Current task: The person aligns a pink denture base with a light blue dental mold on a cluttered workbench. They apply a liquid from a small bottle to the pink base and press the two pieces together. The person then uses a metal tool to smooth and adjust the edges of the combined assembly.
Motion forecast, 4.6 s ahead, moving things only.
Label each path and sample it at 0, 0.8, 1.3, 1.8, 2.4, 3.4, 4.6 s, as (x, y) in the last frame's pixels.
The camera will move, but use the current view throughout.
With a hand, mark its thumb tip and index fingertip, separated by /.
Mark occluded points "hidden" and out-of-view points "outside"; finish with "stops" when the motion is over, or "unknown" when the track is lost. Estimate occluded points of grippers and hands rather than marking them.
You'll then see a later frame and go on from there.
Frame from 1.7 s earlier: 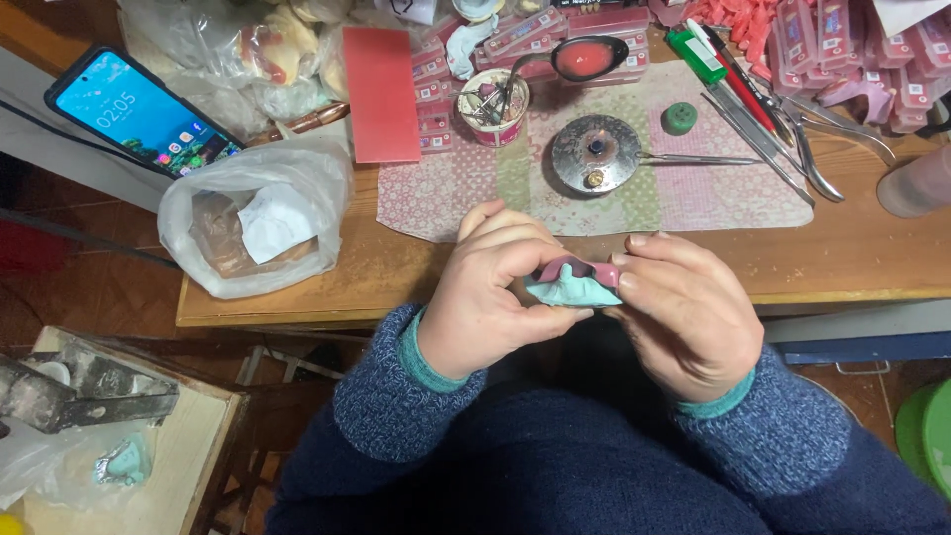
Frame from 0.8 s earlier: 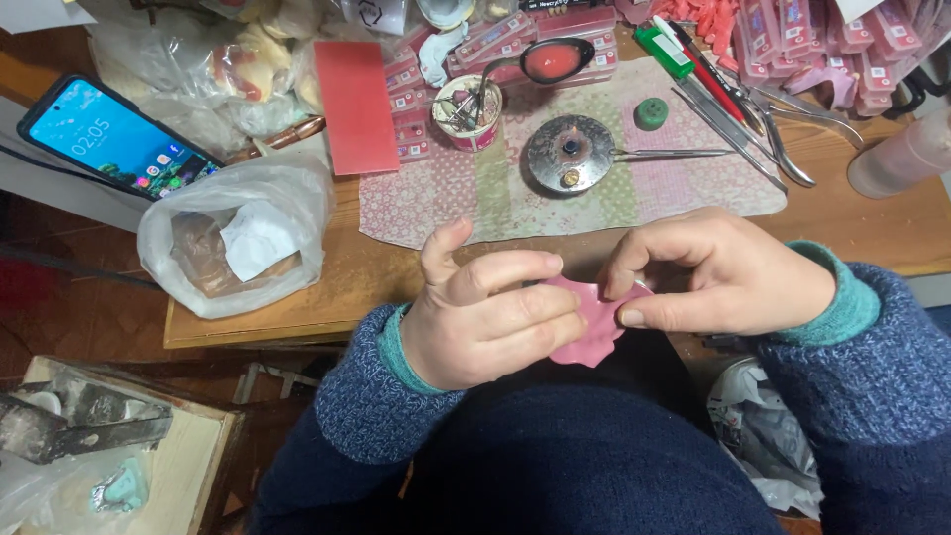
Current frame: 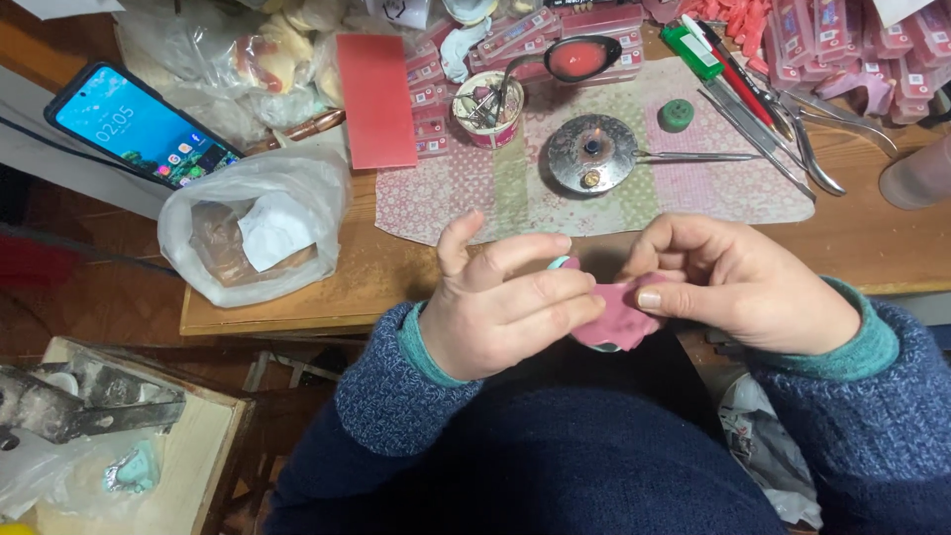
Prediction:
pink wax denture base on light blue dental mold: (609, 309) (572, 316) (565, 345) (552, 243) (555, 220) (541, 222) (540, 224)
small translucent bottle with nozzle: (920, 177) (920, 177) (920, 177) outside (615, 274) (601, 295) (587, 294)
left hand: (563, 310)/(596, 305) (543, 309)/(537, 212) (583, 321)/(597, 298) (551, 218)/(549, 179) (546, 194)/(536, 146) (526, 196)/(518, 147) (529, 200)/(517, 151)
right hand: (646, 297)/(633, 286) (603, 338)/(592, 310) (599, 367)/(582, 350) (906, 174)/outside (594, 305)/(630, 247) (591, 318)/(614, 275) (578, 324)/(600, 276)

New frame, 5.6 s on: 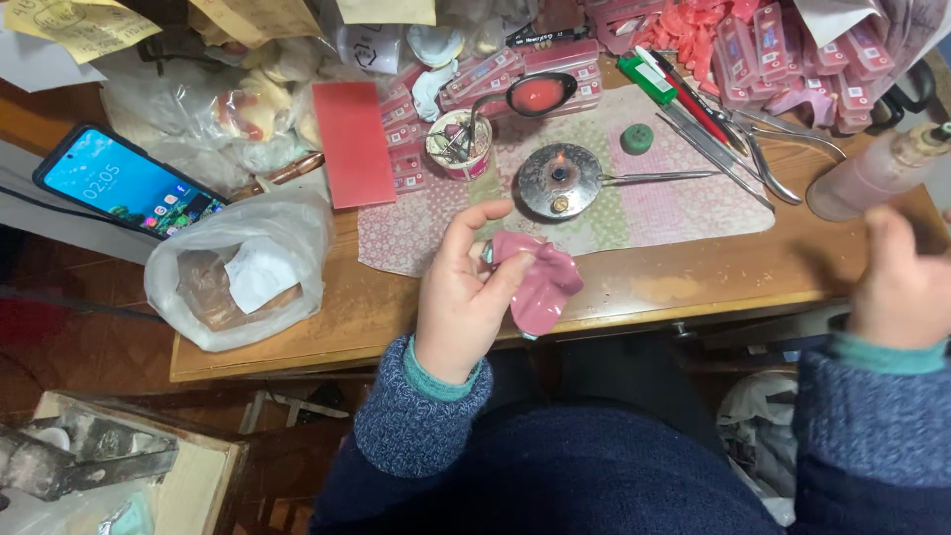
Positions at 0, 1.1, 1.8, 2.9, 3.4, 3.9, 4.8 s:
pink wax denture base on light blue dental mold: (535, 281) (561, 321) (573, 321) (565, 296) (546, 230) (537, 224) (539, 247)
small translucent bottle with nozzle: (871, 174) (871, 174) (871, 174) (871, 174) (776, 236) (614, 294) (861, 188)
left hand: (526, 259)/(510, 206) (558, 332)/(567, 266) (561, 374)/(565, 316) (557, 277)/(563, 245) (536, 224)/(518, 183) (531, 220)/(504, 180) (529, 239)/(510, 196)
right hand: (848, 213)/(885, 192) (606, 338)/(577, 324) (588, 350)/(581, 309) (731, 261)/(785, 232) (729, 259)/(783, 226) (596, 329)/(621, 273) (806, 213)/(875, 183)

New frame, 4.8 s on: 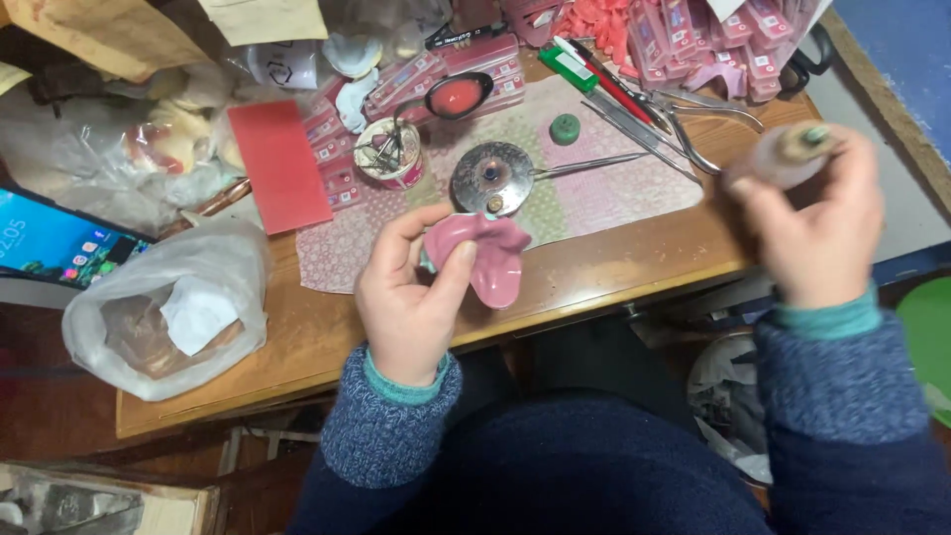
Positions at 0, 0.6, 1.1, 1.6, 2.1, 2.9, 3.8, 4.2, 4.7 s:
pink wax denture base on light blue dental mold: (480, 256) (537, 304) (534, 307) (533, 326) (537, 327) (553, 324) (526, 302) (516, 295) (529, 288)
small translucent bottle with nozzle: (783, 158) (749, 168) stops
left hand: (469, 249)/(444, 208) (536, 293)/(527, 222) (505, 347)/(493, 307) (507, 388)/(517, 343) (502, 334)/(514, 296) (504, 350)/(529, 323) (488, 344)/(488, 302) (484, 323)/(481, 305) (485, 304)/(489, 293)
right hand: (740, 187)/(797, 150) (577, 316)/(575, 292) (567, 333)/(548, 304) (550, 352)/(540, 324) (539, 345)/(533, 312) (540, 364)/(543, 309) (543, 338)/(536, 316) (514, 339)/(523, 301) (514, 322)/(531, 301)

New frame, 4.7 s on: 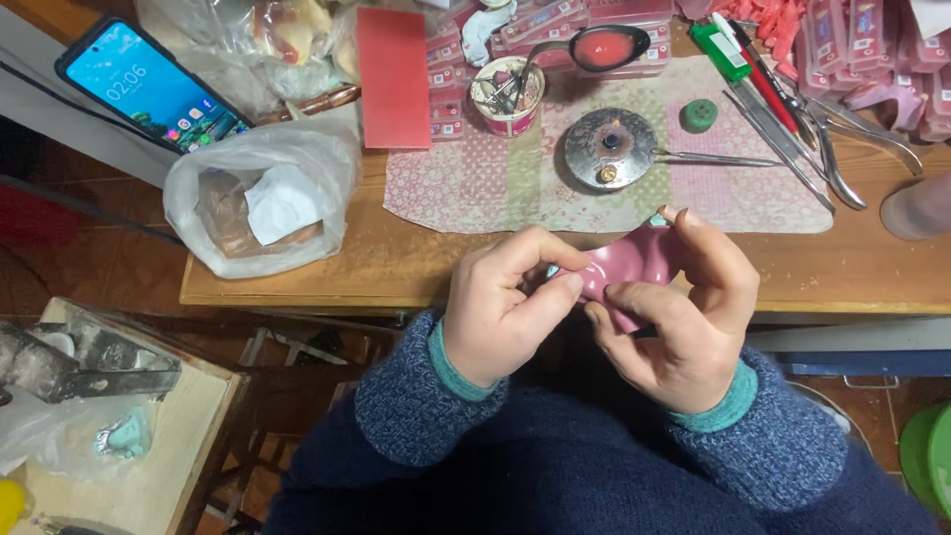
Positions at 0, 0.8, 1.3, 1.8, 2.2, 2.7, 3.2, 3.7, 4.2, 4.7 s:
pink wax denture base on light blue dental mold: (624, 270) (630, 253) (622, 250) (609, 258) (616, 251) (567, 271) (578, 259) (585, 256) (582, 276) (632, 306)
small translucent bottle with nozzle: (920, 208) (920, 208) (920, 208) (920, 208) (920, 208) (943, 200) (716, 261) (668, 265) (826, 235) outside
left hand: (574, 275)/(580, 264) (596, 251)/(577, 221) (584, 282)/(582, 238) (569, 267)/(568, 251) (569, 243)/(572, 213) (567, 227)/(588, 211) (570, 249)/(596, 189) (586, 247)/(602, 162) (588, 250)/(605, 198) (630, 273)/(649, 255)
right hand: (592, 301)/(623, 284) (600, 285)/(631, 271) (600, 290)/(632, 261) (590, 299)/(615, 265) (601, 298)/(631, 259) (919, 210)/(926, 214) (686, 282)/(742, 224) (644, 288)/(675, 238) (775, 254)/(845, 220) (898, 247)/outside

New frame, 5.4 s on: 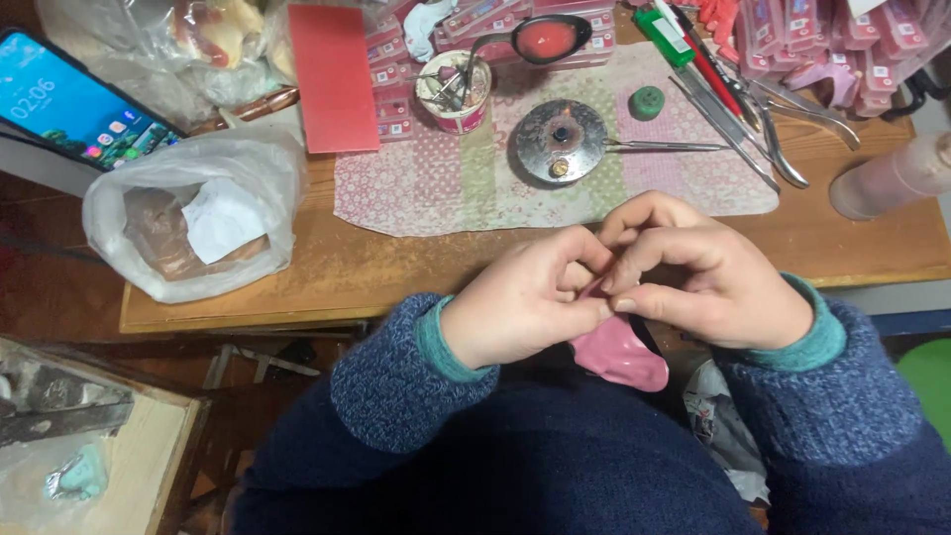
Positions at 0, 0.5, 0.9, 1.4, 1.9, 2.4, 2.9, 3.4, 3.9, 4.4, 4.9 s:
pink wax denture base on light blue dental mold: (614, 339) (620, 302) (608, 238) (592, 271) (585, 271) (557, 239) (549, 232) (545, 242) (538, 257) (543, 265) (532, 274)
small translucent bottle with nozzle: (893, 178) (893, 178) (893, 178) (893, 178) (893, 178) (908, 189) (636, 269) (697, 263) (925, 160) (907, 162) (907, 162)
flat-handled metal carving tool: (724, 123) (724, 123) (724, 123) (724, 123) (724, 123) (724, 123) (724, 123) (724, 123) (724, 123) (724, 123) (714, 81)
thin pointed metal probe: (724, 134) (724, 134) (724, 134) (724, 134) (724, 134) (724, 134) (724, 134) (724, 134) (724, 134) (724, 134) (699, 88)
left hand: (600, 311)/(612, 273) (602, 286)/(611, 223) (574, 245)/(568, 199) (603, 287)/(590, 216) (587, 276)/(577, 220) (556, 250)/(541, 185) (541, 258)/(532, 178) (545, 269)/(548, 183) (543, 262)/(561, 221) (546, 273)/(557, 223) (536, 286)/(548, 235)
right hand: (624, 308)/(621, 294) (615, 274)/(625, 224) (660, 251)/(660, 191) (640, 268)/(641, 223) (756, 247)/(801, 207) (823, 211)/(905, 176) (610, 318)/(634, 241) (673, 302)/(699, 248) (890, 181)/(931, 166) (745, 109)/(745, 113) (732, 116)/(750, 95)

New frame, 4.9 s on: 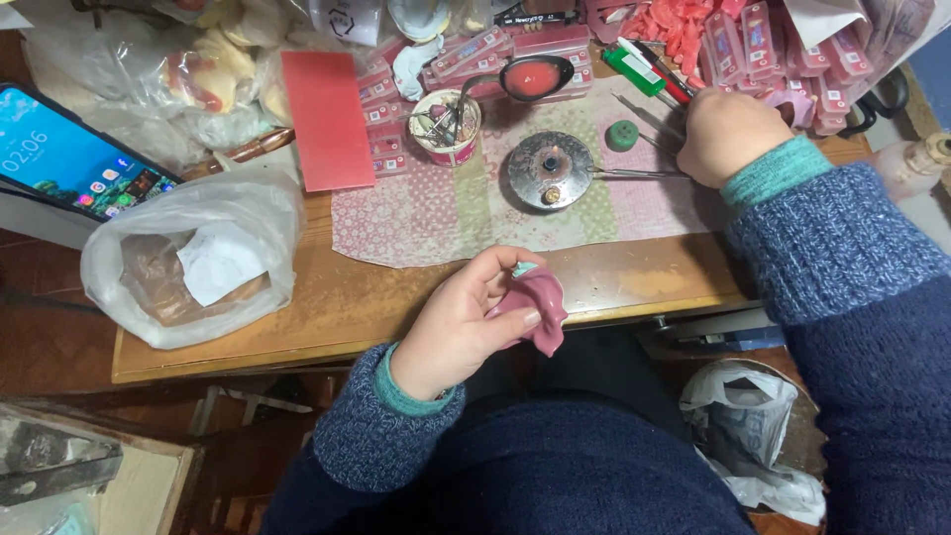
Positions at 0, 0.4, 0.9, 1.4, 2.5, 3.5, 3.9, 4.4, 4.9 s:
pink wax denture base on light blue dental mold: (530, 306) (533, 302) (517, 277) (519, 280) (542, 304) (536, 316) (543, 328) (540, 331) (531, 311)
flat-handled metal carving tool: (679, 125) (705, 152) (752, 203) (728, 250) (651, 314) (647, 341) (660, 347) (673, 359) (759, 338)
thin pointed metal probe: (666, 131) (684, 160) (684, 175) stops
left hand: (535, 318)/(543, 269) (537, 313)/(543, 268) (518, 286)/(521, 238) (522, 284)/(528, 247) (540, 310)/(567, 259) (533, 325)/(566, 269) (539, 334)/(570, 276) (534, 336)/(567, 279) (535, 318)/(548, 276)
right hand: (697, 153)/(711, 134) (700, 158)/(722, 135) (760, 214)/(761, 212) (721, 223)/(730, 240) (628, 333)/(648, 327) (611, 355)/(632, 346) (616, 360)/(637, 354) (616, 369)/(638, 362) (698, 337)/(714, 339)

